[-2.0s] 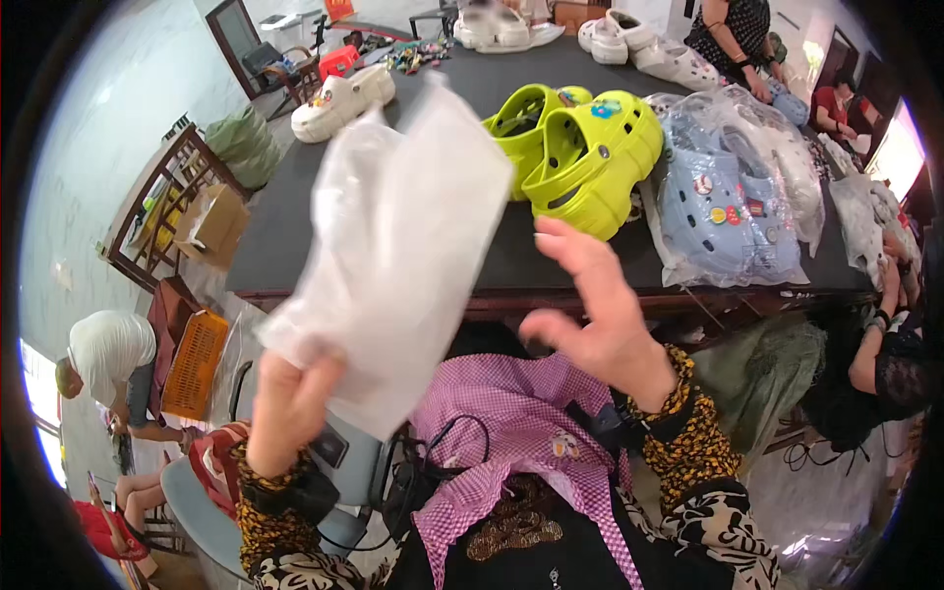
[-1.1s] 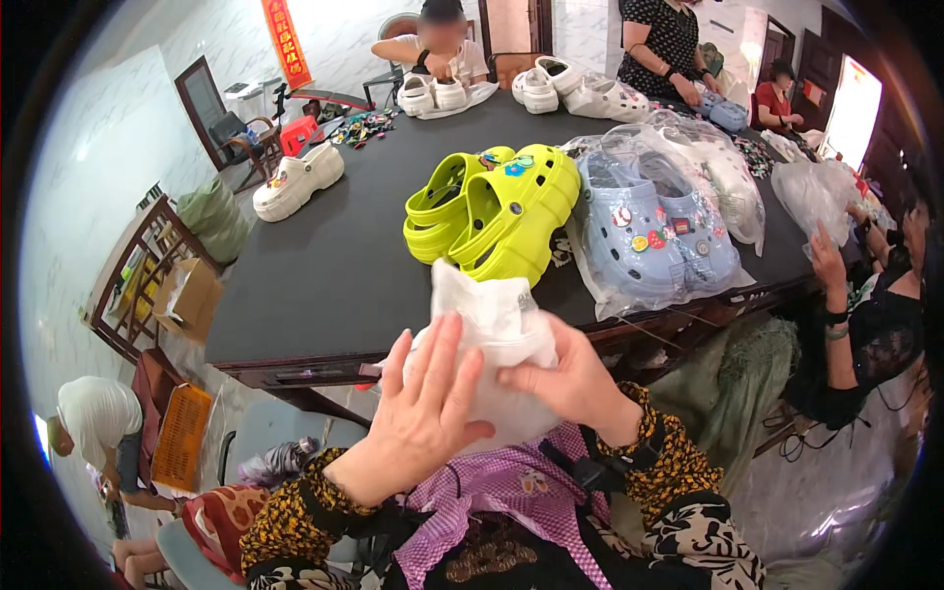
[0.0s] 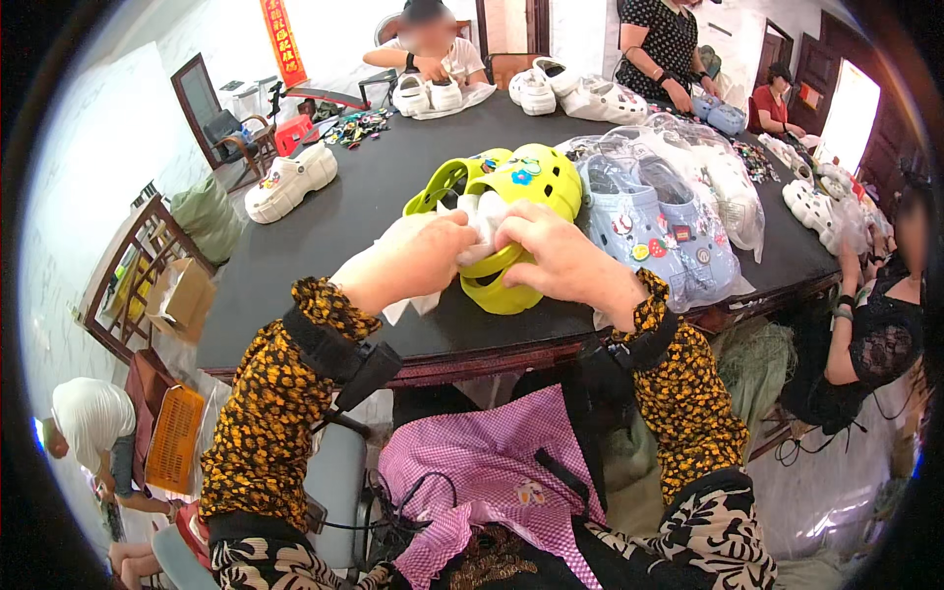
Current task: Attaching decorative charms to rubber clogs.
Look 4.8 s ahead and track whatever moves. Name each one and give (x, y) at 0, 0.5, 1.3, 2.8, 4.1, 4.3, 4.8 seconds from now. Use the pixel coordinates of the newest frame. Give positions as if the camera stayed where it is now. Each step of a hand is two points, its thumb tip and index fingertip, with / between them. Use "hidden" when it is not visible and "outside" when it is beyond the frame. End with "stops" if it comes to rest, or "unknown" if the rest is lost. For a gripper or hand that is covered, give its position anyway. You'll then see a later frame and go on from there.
white wrapping sheet: (478, 229) (419, 302) (520, 270) (457, 258) (477, 235) stops
lime green clog: (524, 214) (511, 244) (539, 266) (482, 282) (525, 230) stops
lime green clog: (447, 184) (447, 184) (447, 184) (442, 207) (419, 265) stops
left hand: (453, 255)/(460, 242) (458, 264)/(463, 262) (488, 317)/(490, 272) (416, 253)/(406, 214) (391, 316)/(386, 286) (404, 322)/(399, 292) (409, 332)/(401, 295)
right hand: (509, 277)/(503, 244) (475, 302)/(483, 276) (517, 339)/(531, 317) (511, 314)/(527, 296) (450, 324)/(428, 268) (449, 323)/(434, 277) (438, 321)/(440, 292)

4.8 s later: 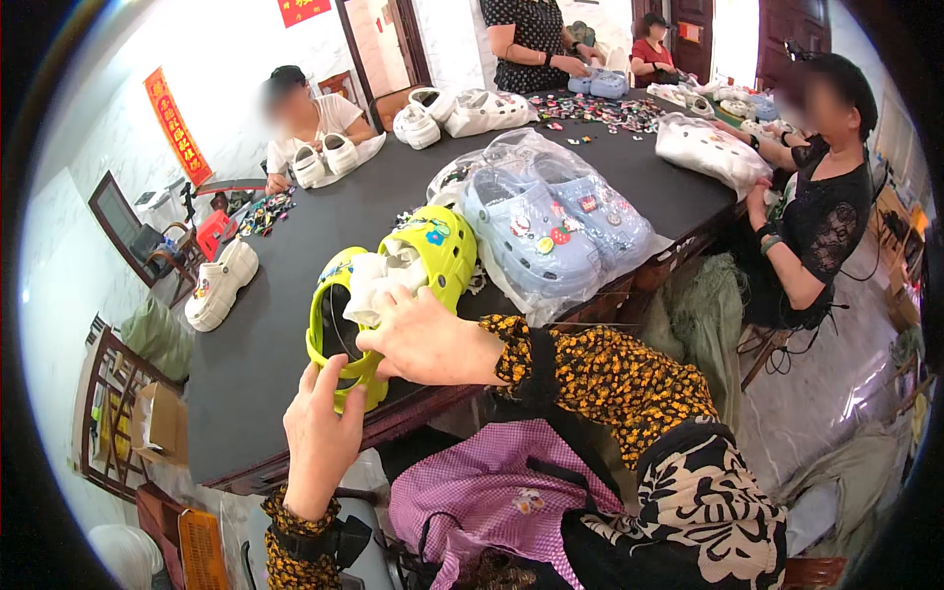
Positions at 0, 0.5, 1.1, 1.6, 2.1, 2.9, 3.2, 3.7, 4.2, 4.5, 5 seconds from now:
white wrapping sheet: (376, 283) (370, 254) (589, 165) (662, 144) (672, 150) (690, 162) (690, 162) (690, 162) hidden hidden hidden
lime green clog: (428, 265) (437, 241) (606, 181) (671, 163) (659, 142) (659, 142) (659, 142) (659, 142) hidden hidden hidden
lime green clog: (339, 330) (357, 337) (543, 102) (598, 147) (608, 150) stops
clear plastic bag: (558, 232) (558, 232) (558, 232) (558, 232) (558, 232) (559, 227) (553, 222) (484, 206) (334, 340) (329, 331) (320, 344)
light blue clog: (527, 236) (527, 236) (527, 236) (527, 236) (527, 236) (531, 237) (527, 235) (443, 237) (293, 313) (286, 322) (279, 326)
light blue clog: (596, 211) (596, 211) (596, 211) (596, 211) (596, 211) (595, 209) (588, 205) (534, 220) (336, 350) (326, 351) (315, 361)
left hand: (358, 390)/(340, 360) (312, 407)/(299, 372) (344, 382)/(344, 371) (370, 376)/(369, 364) (457, 344)/(449, 319) (530, 239)/(521, 247) (539, 245)/(520, 233) (413, 253)/(395, 220) (277, 332)/(273, 309) (322, 411)/(281, 362) (294, 445)/(260, 388)
right hand: (383, 372)/(376, 345) (367, 306)/(365, 288) (547, 70)/(533, 42) (629, 154)/(629, 143) (607, 182)/(609, 176) (607, 196)/(602, 197) (605, 195)/(602, 187) (572, 249)/(564, 210) (389, 441)/(353, 399) (408, 251)/(397, 226) (389, 289)/(386, 290)

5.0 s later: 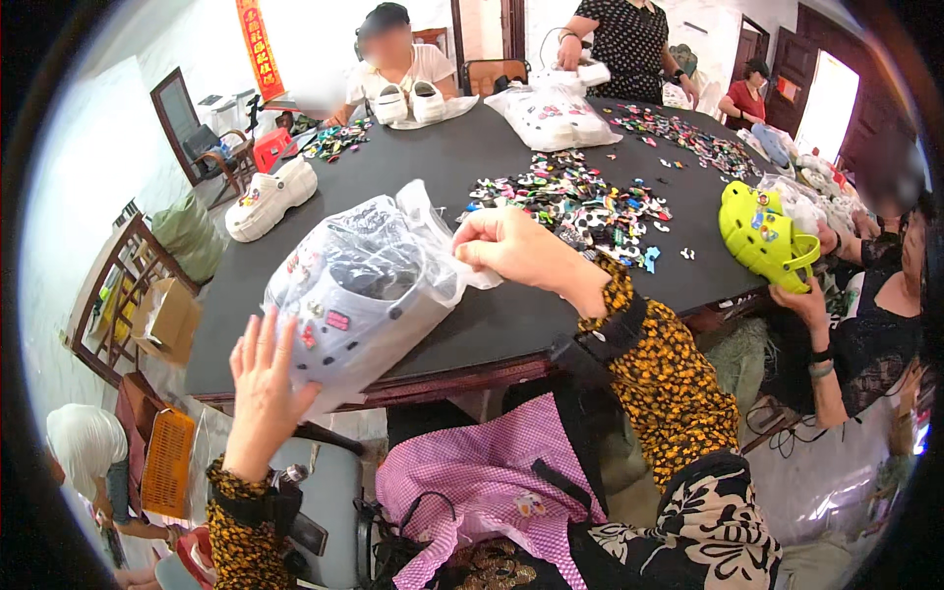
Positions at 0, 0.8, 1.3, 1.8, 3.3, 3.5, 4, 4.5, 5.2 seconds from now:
clear plastic bag: (372, 292) (379, 296) (361, 296) (363, 296) (287, 344) (333, 323) (283, 284) stops
light blue clog: (327, 258) (354, 245) (344, 247) (356, 249) (583, 171) (575, 154) (479, 217) (483, 232) (505, 243)
light blue clog: (361, 310) (348, 317) (340, 317) (350, 316) (565, 259) (559, 244) (456, 289) (460, 303) (476, 296)
left hand: (305, 387)/(286, 319) (272, 362)/(271, 356) (275, 362)/(272, 368) (278, 381)/(275, 387) (171, 317)/(185, 313) (190, 284)/(198, 277) (216, 289)/(215, 287) (440, 339)/(435, 296) (496, 350)/(470, 321)
right hand: (462, 254)/(458, 253) (426, 281)/(407, 235) (399, 276)/(412, 241) (422, 256)/(420, 240) (625, 193)/(628, 183) (637, 172)/(642, 159) (518, 229)/(523, 217) (517, 263)/(532, 254) (521, 235)/(530, 234)

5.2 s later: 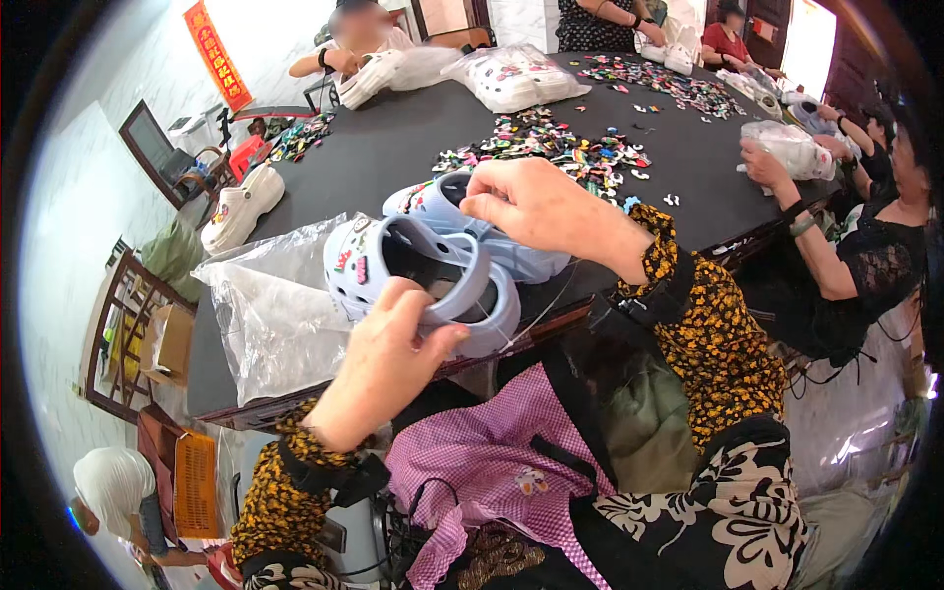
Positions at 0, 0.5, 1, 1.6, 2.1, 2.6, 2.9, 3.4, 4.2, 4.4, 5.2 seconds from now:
light blue clog: (457, 218) (438, 241) (444, 268) stops
light blue clog: (417, 283) (348, 289) (347, 291) (346, 280) (330, 278) (337, 270) stops
left hand: (458, 334)/(427, 307) (315, 312)/(305, 321) (327, 271)/(348, 283) (343, 296)/(336, 302) (346, 335)/(337, 325) (370, 329)/(361, 311) (365, 329)/(357, 310) (358, 326)/(351, 315) (357, 324)/(348, 315) stops
right hand: (465, 208)/(479, 205) (412, 273)/(414, 267) (463, 133)/(454, 134) (490, 162)/(488, 164) (514, 227)/(512, 203) (499, 191)/(490, 187) (499, 180)/(489, 174) (487, 165)/(481, 164) (506, 154)/(501, 147) (511, 167)/(505, 165) (523, 183)/(518, 182)

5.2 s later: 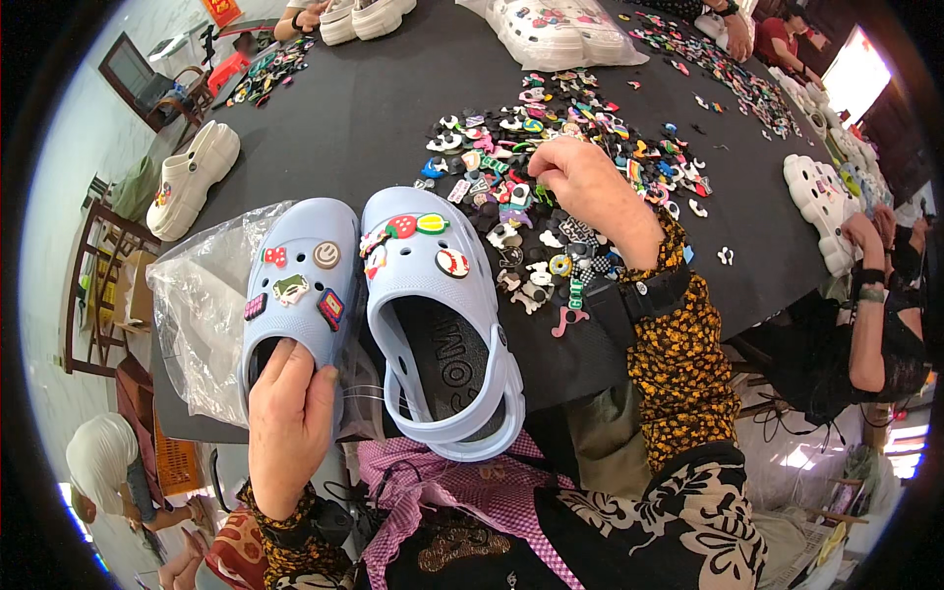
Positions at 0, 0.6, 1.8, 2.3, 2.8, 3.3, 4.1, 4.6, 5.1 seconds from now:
light blue clog: (297, 299) (300, 297) (293, 317) (303, 313) (304, 310) (302, 306) (301, 307) (292, 299) (272, 317)
teal and black charm: hidden hidden hidden hidden (304, 203) (467, 138) hidden hidden hidden
small dark charm: hidden hidden hidden hidden hidden hidden hidden (469, 138) (278, 247)
left hand: (326, 372)/(316, 363) (328, 374)/(319, 362) (357, 347)/(348, 322) (366, 344)/(355, 312) (369, 355)/(356, 337) (359, 355)/(346, 336) (352, 357)/(339, 337) (334, 353)/(326, 335) (342, 340)/(328, 322)
right hand: (545, 176)/(539, 171) (528, 186)/(520, 172) (545, 144)/(543, 142) (539, 55)/(529, 63) (286, 183)/(301, 200) (462, 127)/(458, 128) (526, 164)/(522, 160) (481, 144)/(479, 137) (290, 245)/(292, 233)

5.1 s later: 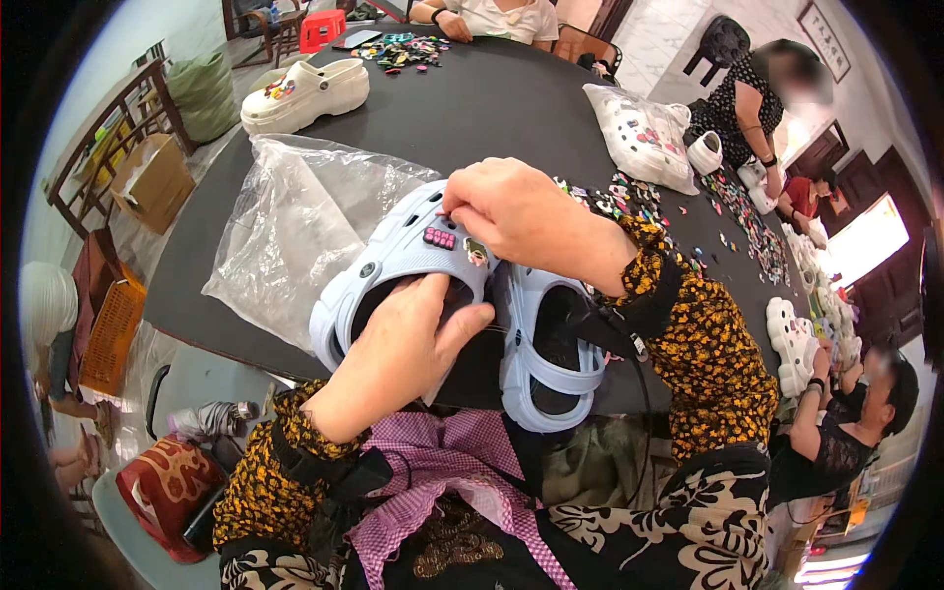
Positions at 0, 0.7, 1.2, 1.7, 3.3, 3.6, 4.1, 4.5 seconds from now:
small dark charm: (443, 211) (466, 220) (482, 225) (479, 230) (464, 241) (465, 234) (466, 221) (464, 233)
left hand: (476, 312)/(458, 294) (476, 298)/(437, 304) (473, 317)/(441, 291) (464, 309)/(441, 287) (461, 311)/(438, 300) (457, 297)/(429, 293) (446, 293)/(413, 290) (448, 301)/(422, 296)
right hand: (459, 216)/(461, 207) (465, 222)/(463, 215) (499, 221)/(498, 217) (495, 230)/(493, 223) (501, 260)/(482, 256) (498, 253)/(484, 252) (485, 219)/(469, 212) (493, 235)/(474, 232)

